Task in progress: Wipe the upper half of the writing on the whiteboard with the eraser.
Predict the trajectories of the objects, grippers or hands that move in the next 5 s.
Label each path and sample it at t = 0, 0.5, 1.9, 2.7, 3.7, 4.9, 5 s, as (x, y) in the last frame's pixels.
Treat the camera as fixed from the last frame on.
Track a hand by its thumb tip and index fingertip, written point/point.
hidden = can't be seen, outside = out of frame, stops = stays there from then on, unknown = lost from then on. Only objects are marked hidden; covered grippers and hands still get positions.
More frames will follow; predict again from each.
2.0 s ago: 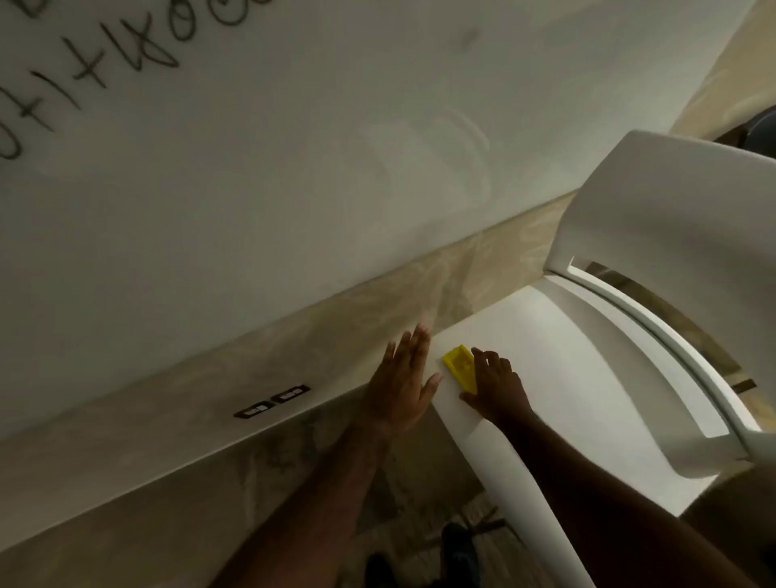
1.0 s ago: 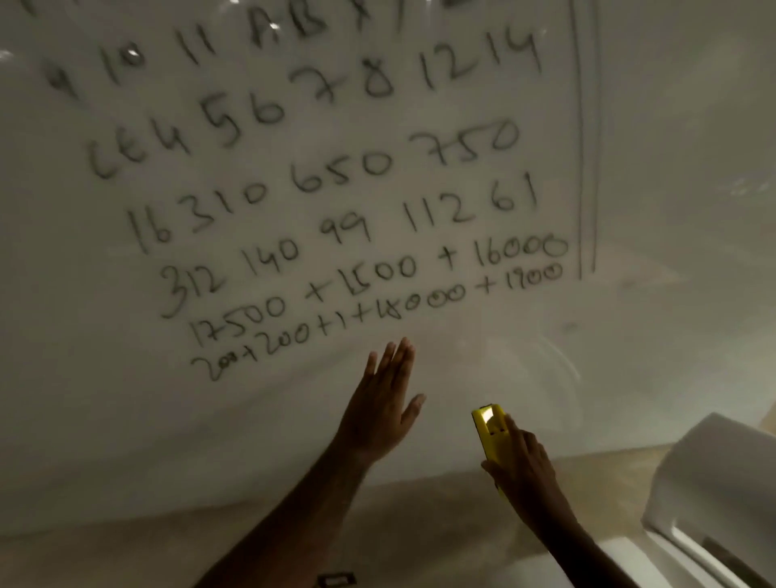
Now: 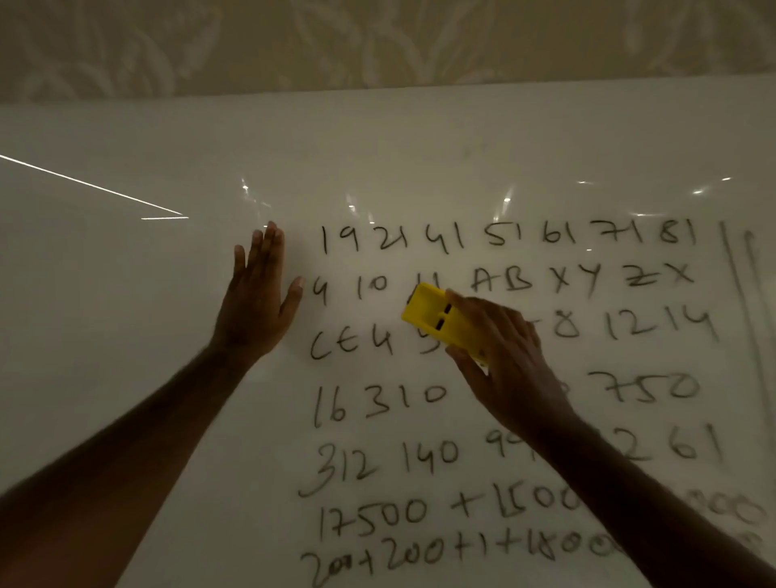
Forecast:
yellow whiteboard eraser: (449, 325) (373, 243) (358, 267) (361, 244) (395, 276) (464, 254) (453, 236)
left hand: (298, 280)/(273, 232) (294, 270)/(272, 230) (285, 275)/(264, 236) (280, 277)/(264, 238) (311, 263)/(294, 221) (363, 247)/(348, 206) (363, 247)/(348, 207)
right hand: (452, 348)/(459, 298) (373, 273)/(385, 220) (368, 277)/(368, 236) (367, 262)/(369, 221) (406, 285)/(404, 244) (470, 270)/(473, 228) (460, 254)/(466, 212)

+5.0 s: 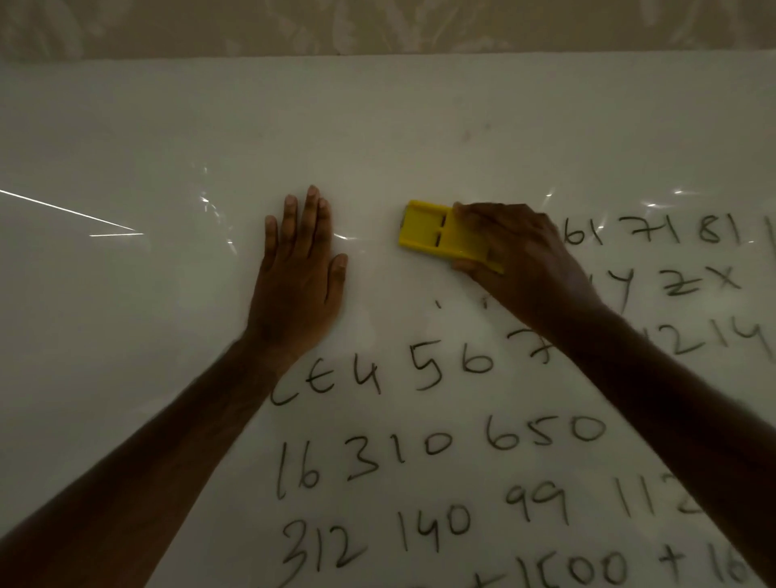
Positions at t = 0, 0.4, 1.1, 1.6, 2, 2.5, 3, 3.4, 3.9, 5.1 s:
yellow whiteboard eraser: (451, 235) (456, 295) (494, 220) (528, 251) (507, 251) (539, 220) (584, 199) (651, 225) (658, 265) (744, 256)
left hand: (335, 253)/(314, 202) (336, 255)/(315, 202) (359, 246)/(337, 195) (395, 246)/(374, 194) (407, 246)/(385, 193) (434, 237)/(409, 186) (459, 232)/(436, 178) (470, 233)/(445, 181) (472, 234)/(451, 181) (471, 239)/(452, 186)
right hand: (461, 258)/(466, 205) (471, 315)/(462, 266) (502, 241)/(507, 185) (539, 277)/(538, 224) (516, 279)/(521, 223) (551, 254)/(555, 199) (587, 229)/(607, 172) (659, 251)/(671, 196) (676, 284)/(682, 231) (768, 277)/outside

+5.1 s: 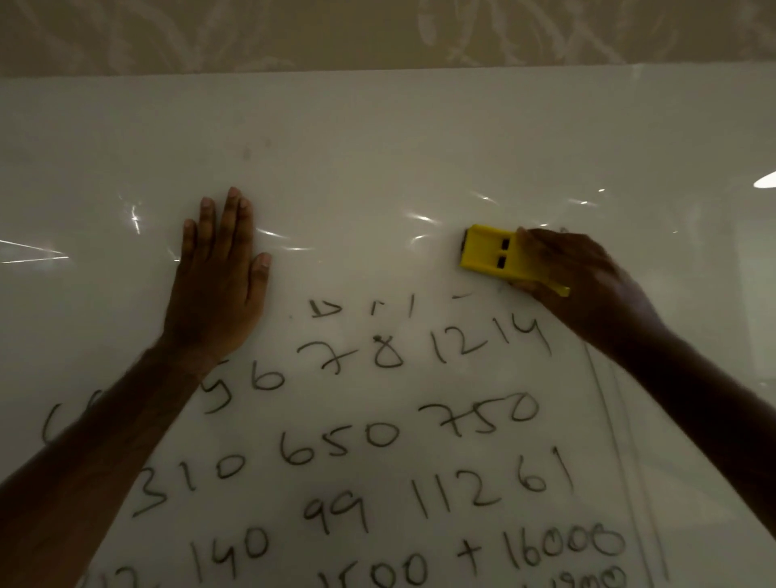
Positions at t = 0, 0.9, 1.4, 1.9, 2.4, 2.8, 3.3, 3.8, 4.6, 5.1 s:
yellow whiteboard eraser: (514, 257) (545, 202) (567, 231) (504, 276) (446, 328) (384, 284) (367, 269) (335, 291) (286, 353) (192, 357)
left hand: (260, 255)/(237, 203) (260, 257)/(237, 205) (258, 258)/(236, 205) (258, 258)/(237, 206) (259, 260)/(236, 208) (258, 259)/(235, 207) (259, 261)/(234, 209) (257, 262)/(235, 212) (130, 283)/(116, 228) (69, 309)/(56, 251)
right hand: (531, 275)/(537, 223) (545, 229)/(562, 180) (560, 255)/(578, 206) (514, 297)/(515, 251) (463, 342)/(452, 295) (401, 317)/(395, 267) (376, 298)/(382, 247) (345, 319)/(347, 266) (302, 370)/(292, 323) (210, 379)/(200, 332)

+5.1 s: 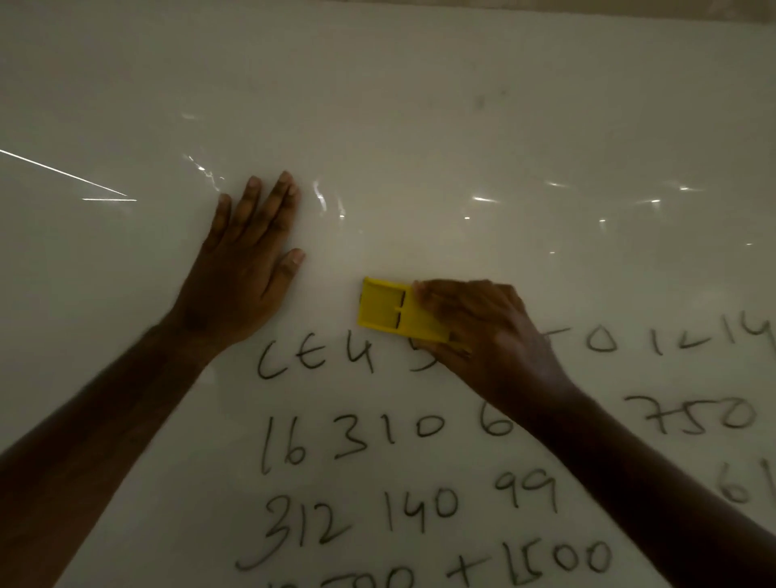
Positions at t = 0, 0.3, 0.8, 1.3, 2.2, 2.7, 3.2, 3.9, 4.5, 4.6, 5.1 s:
yellow whiteboard eraser: (412, 313) (427, 276) (379, 332) (337, 372) (282, 372) (350, 338) (366, 332) (412, 368) (445, 352) (481, 374) (499, 362)
left hand: (290, 248)/(281, 188) (256, 260)/(245, 199) (253, 260)/(239, 203) (250, 267)/(235, 211) (242, 276)/(231, 220) (243, 277)/(231, 222) (250, 288)/(230, 233) (291, 287)/(277, 229) (343, 263)/(321, 204) (344, 270)/(324, 210) (384, 269)/(369, 209)
right hand: (427, 338)/(424, 288) (429, 305)/(434, 250) (395, 352)/(388, 302) (357, 386)/(346, 335) (300, 397)/(287, 346) (364, 371)/(361, 319) (379, 359)/(376, 305) (437, 391)/(429, 342) (466, 379)/(463, 329) (499, 397)/(491, 349) (522, 385)/(517, 336)

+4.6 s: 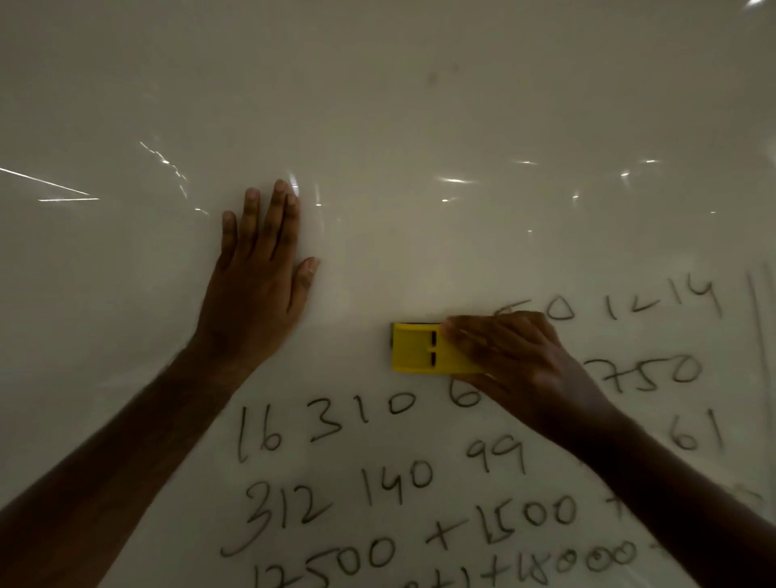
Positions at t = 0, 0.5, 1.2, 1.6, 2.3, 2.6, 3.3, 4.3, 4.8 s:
yellow whiteboard eraser: (446, 349) (462, 336) (539, 334) (523, 307) (581, 327) (603, 262) (637, 307) (717, 261) (767, 239)
left hand: (306, 257)/(282, 198) (347, 254)/(327, 194) (389, 256)/(369, 196) (410, 252)/(383, 196) (441, 253)/(419, 194) (482, 240)/(465, 181) (497, 243)/(486, 183) (534, 263)/(520, 206) (535, 263)/(524, 206)
right hand: (464, 370)/(453, 325) (485, 356)/(478, 310) (555, 353)/(546, 308) (536, 330)/(533, 284) (602, 340)/(597, 294) (614, 288)/(620, 235) (659, 332)/(658, 280) (715, 299)/(741, 247) (761, 271)/outside

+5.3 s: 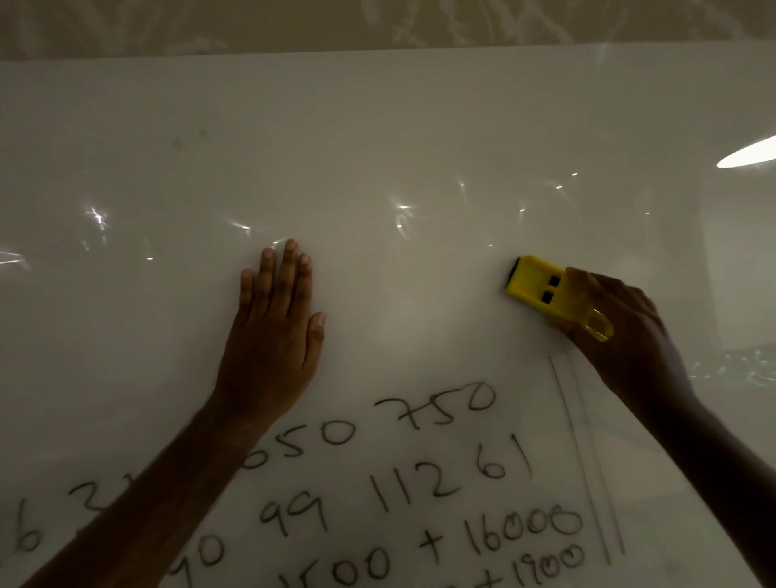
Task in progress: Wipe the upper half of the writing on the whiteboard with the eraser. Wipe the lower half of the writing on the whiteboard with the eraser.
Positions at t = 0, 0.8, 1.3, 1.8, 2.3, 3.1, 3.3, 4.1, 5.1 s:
yellow whiteboard eraser: (560, 295) (520, 373) (484, 368) (470, 364) (432, 366) (344, 433) (380, 413) (249, 421) (272, 433)
left hand: (314, 310)/(295, 255) (311, 314)/(297, 259) (313, 316)/(301, 261) (246, 319)/(231, 262) (205, 331)/(189, 275) (150, 351)/(143, 293) (118, 364)/(105, 307) (95, 373)/(80, 314) (35, 399)/(6, 339)
right hand: (557, 328)/(572, 277) (531, 403)/(538, 355) (494, 393)/(495, 342) (474, 395)/(475, 344) (443, 390)/(439, 339) (363, 456)/(349, 409) (394, 437)/(383, 388) (261, 444)/(253, 395) (286, 455)/(277, 403)

